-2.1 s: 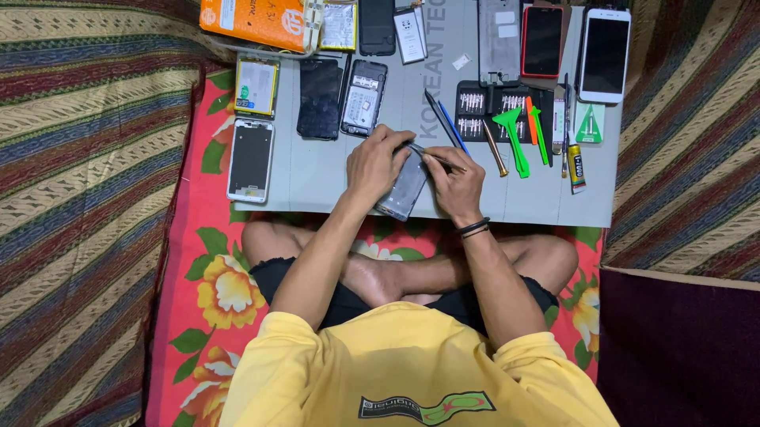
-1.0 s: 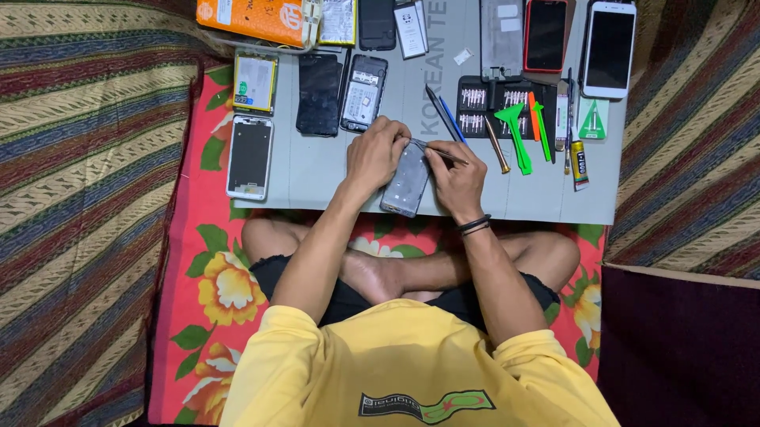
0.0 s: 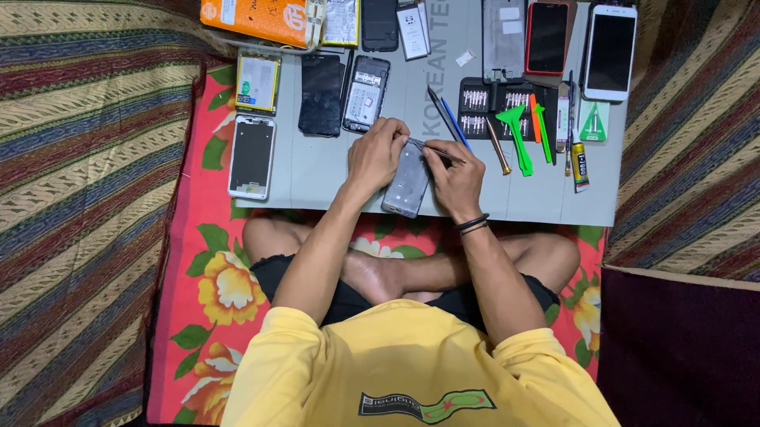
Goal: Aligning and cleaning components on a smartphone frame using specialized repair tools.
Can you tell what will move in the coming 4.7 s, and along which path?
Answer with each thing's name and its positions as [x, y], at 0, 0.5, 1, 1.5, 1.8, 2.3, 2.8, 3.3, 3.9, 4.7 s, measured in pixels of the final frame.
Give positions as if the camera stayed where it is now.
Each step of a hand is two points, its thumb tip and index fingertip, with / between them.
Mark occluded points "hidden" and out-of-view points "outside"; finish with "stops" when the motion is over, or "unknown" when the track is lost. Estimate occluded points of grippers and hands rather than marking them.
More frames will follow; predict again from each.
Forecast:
thin dark metal tweezers: [438, 152] [438, 152] [439, 153] [453, 150] stops
left hand: [403, 138]/[403, 137] [403, 139]/[404, 138] [404, 140]/[405, 138] [346, 73]/[347, 81] [282, 22]/outside [400, 149]/[398, 132] [404, 148]/[408, 141] stops

